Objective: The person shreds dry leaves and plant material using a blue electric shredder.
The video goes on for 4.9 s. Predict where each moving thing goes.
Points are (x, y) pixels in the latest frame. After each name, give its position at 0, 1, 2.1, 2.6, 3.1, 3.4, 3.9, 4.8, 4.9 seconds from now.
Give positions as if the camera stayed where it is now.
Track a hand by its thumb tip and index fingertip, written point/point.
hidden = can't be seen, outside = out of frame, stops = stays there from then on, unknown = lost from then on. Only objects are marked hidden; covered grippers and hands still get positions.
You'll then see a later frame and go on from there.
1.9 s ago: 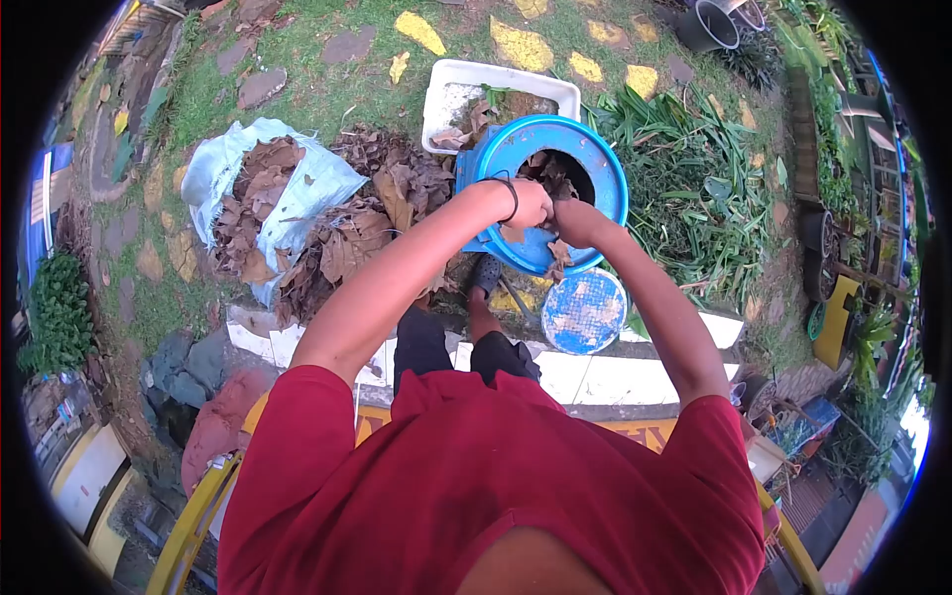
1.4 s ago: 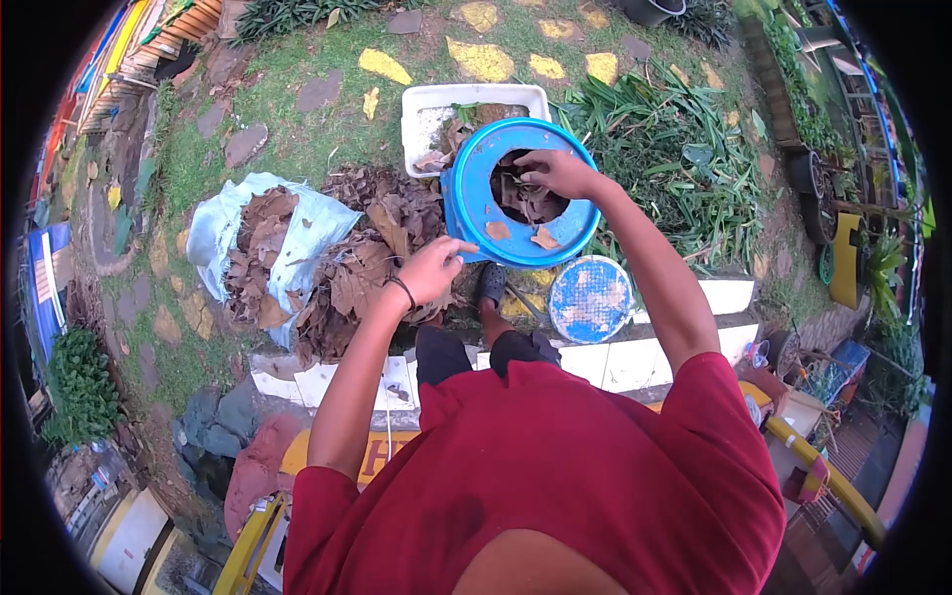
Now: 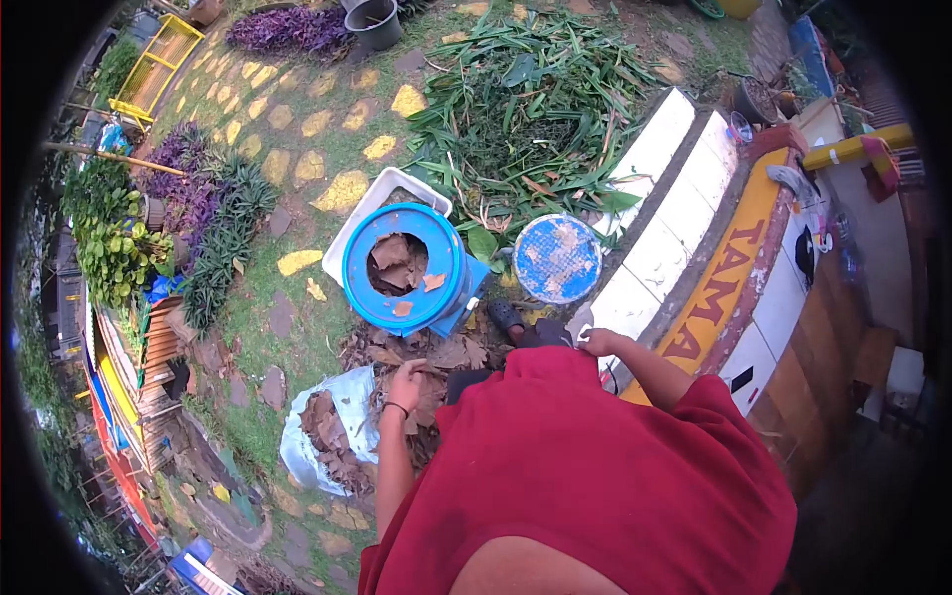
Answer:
green plant stalk: hidden (599, 367) (599, 367) (599, 367) (599, 367) (597, 362) (618, 349) (530, 320) (495, 323)
left hand: (415, 372)/(420, 360) (403, 351)/(406, 315) (414, 356)/(410, 315) (425, 354)/(413, 315) (414, 353)/(399, 317) (389, 357)/(362, 348) (423, 349)/(405, 317) (530, 348)/(539, 333) (503, 347)/(515, 331)
right hand: (572, 347)/(581, 337) (542, 435)/(552, 424) (595, 442)/(592, 432) (613, 382)/(605, 389) (599, 373)/(605, 375) (597, 365)/(601, 366) (619, 343)/(624, 346) (533, 308)/(535, 287) (524, 335)/(533, 304)

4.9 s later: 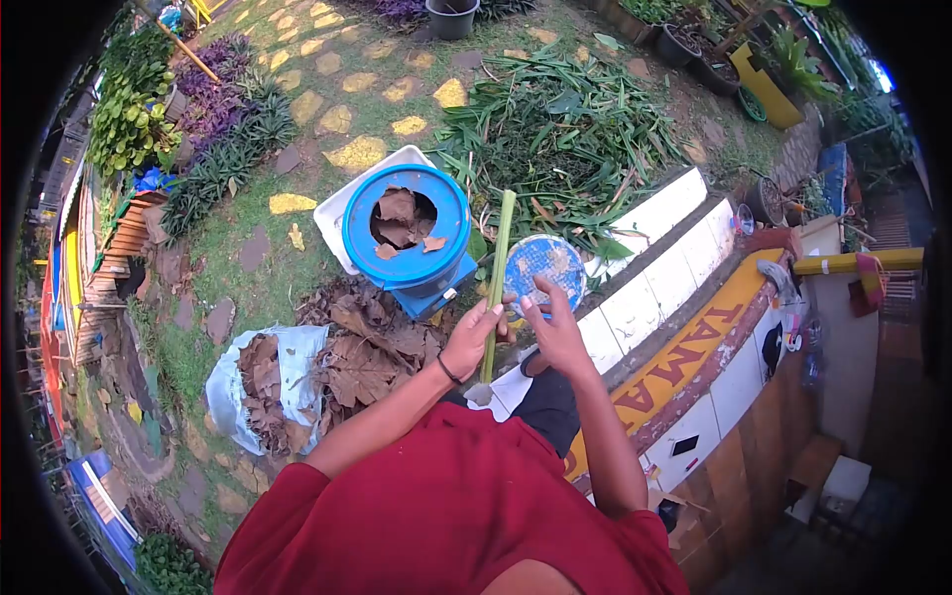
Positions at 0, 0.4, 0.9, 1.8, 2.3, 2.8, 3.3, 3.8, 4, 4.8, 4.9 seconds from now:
green plant stalk: (497, 286) (451, 282) (436, 283) (384, 217) (388, 227) (386, 203) (374, 192) (373, 206) (376, 207) (395, 226) (392, 235)
left hand: (500, 309)/(514, 300) (453, 281)/(466, 271) (428, 283)/(455, 281) (402, 425)/(405, 424) (389, 399)/(394, 398) (390, 424)/(394, 423) (392, 419)/(396, 418) (393, 427)/(398, 425) (391, 422)/(397, 420) (392, 414)/(398, 413) (393, 414)/(399, 412)
right hand: (525, 302)/(537, 280) (479, 340)/(487, 312) (462, 295)/(458, 288) (380, 218)/(385, 217) (386, 224)/(392, 221) (382, 205)/(387, 205) (373, 188)/(378, 188) (371, 198)/(377, 197) (376, 200)/(382, 198) (396, 224)/(398, 222) (396, 229)/(398, 227)

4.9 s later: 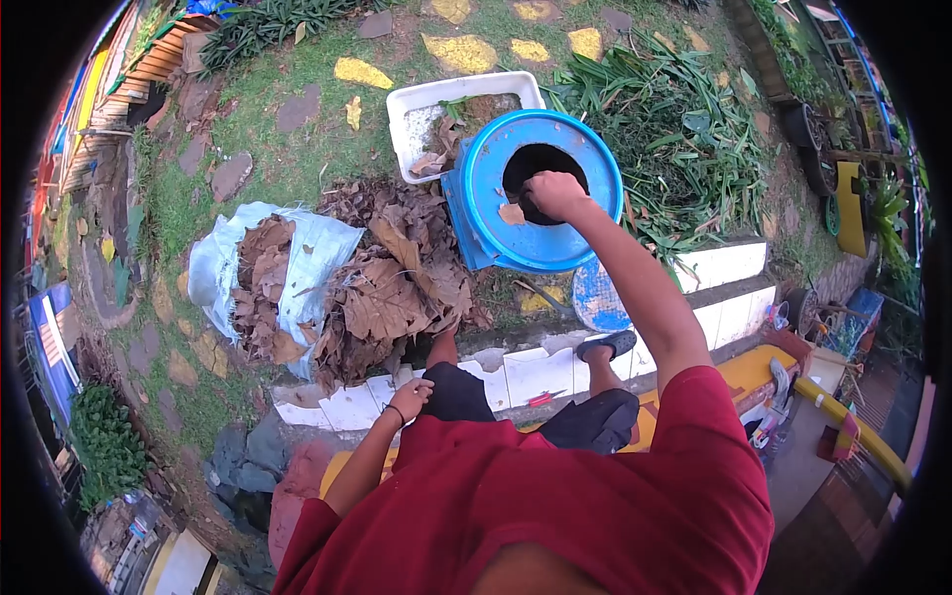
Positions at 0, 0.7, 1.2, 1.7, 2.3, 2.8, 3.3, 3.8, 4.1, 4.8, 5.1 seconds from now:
green plant stalk: (522, 193) hidden hidden (615, 150) (597, 243) (590, 257) (545, 275) (693, 292) (655, 388) (658, 423) (691, 416)
left hand: (426, 387)/(431, 385) (422, 385)/(427, 383) (425, 391)/(429, 389) (421, 389)/(424, 388) (419, 377)/(424, 378) (410, 388)/(414, 387) (407, 385)/(409, 384) (457, 352)/(468, 340) (542, 318)/(559, 306) (594, 287)/(609, 289) (600, 287)/(611, 287)
right hand: (534, 191)/(533, 188) (553, 200)/(556, 200) (548, 194)/(549, 194) (658, 144)/(653, 136) (659, 241)/(653, 230) (646, 268)/(642, 253) (616, 275)/(612, 259) (736, 328)/(731, 317) (682, 413)/(678, 405) (671, 449)/(665, 445) (700, 446)/(694, 441)

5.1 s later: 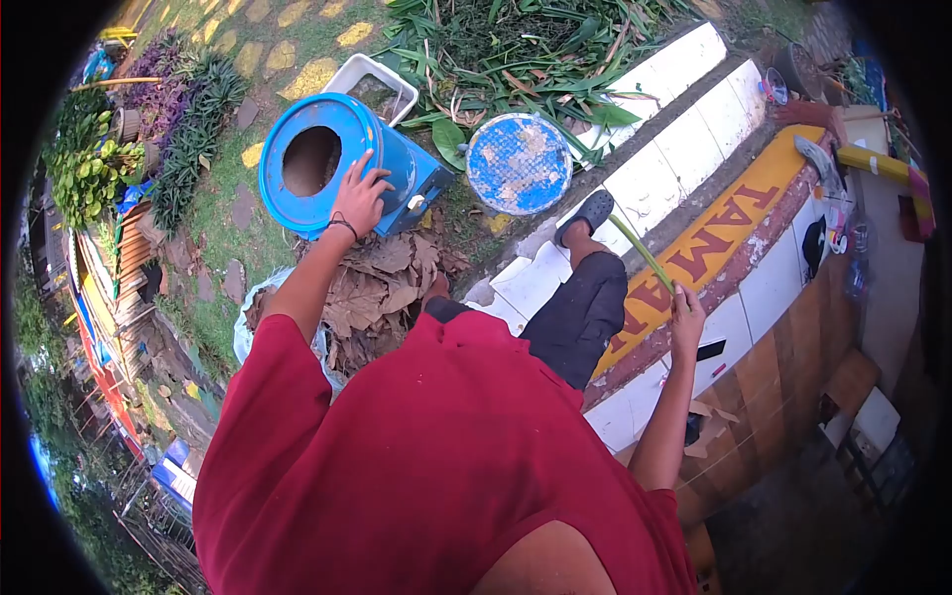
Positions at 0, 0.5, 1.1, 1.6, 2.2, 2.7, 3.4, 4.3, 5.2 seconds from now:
green plant stalk: (644, 253) (737, 183) (656, 89) (582, 184) (626, 100) (601, 70) (532, 171) (531, 179) (527, 144)
bunch of long green leaves: hidden hidden hidden hidden hidden (575, 48) (575, 48) (564, 75) outside
left hand: (375, 198)/(388, 189) (386, 193)/(396, 182) (387, 205)/(393, 187) (380, 206)/(385, 186) (378, 201)/(385, 186) (524, 126)/(519, 103) (528, 146)/(528, 141) (534, 154)/(534, 151) (515, 122)/(509, 110)
right hand: (680, 287)/(673, 283) (777, 199)/(771, 197) (710, 98)/(703, 97) (613, 191)/(611, 192) (668, 111)/(660, 110) (611, 52)/(610, 54) (539, 86)/(542, 60) (546, 86)/(541, 82) outside

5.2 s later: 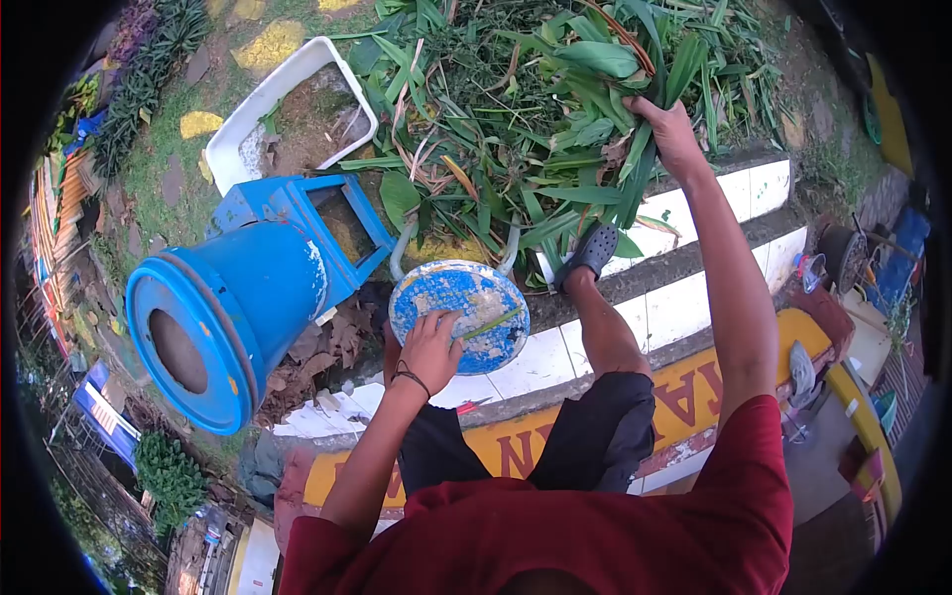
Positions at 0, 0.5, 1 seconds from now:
green plant stalk: (473, 332) (435, 384) (406, 411)
bunch of long green leaves: (625, 92) (748, 33) hidden
left hand: (457, 342)/(457, 314) (375, 457)/(370, 430) (327, 475)/(328, 462)

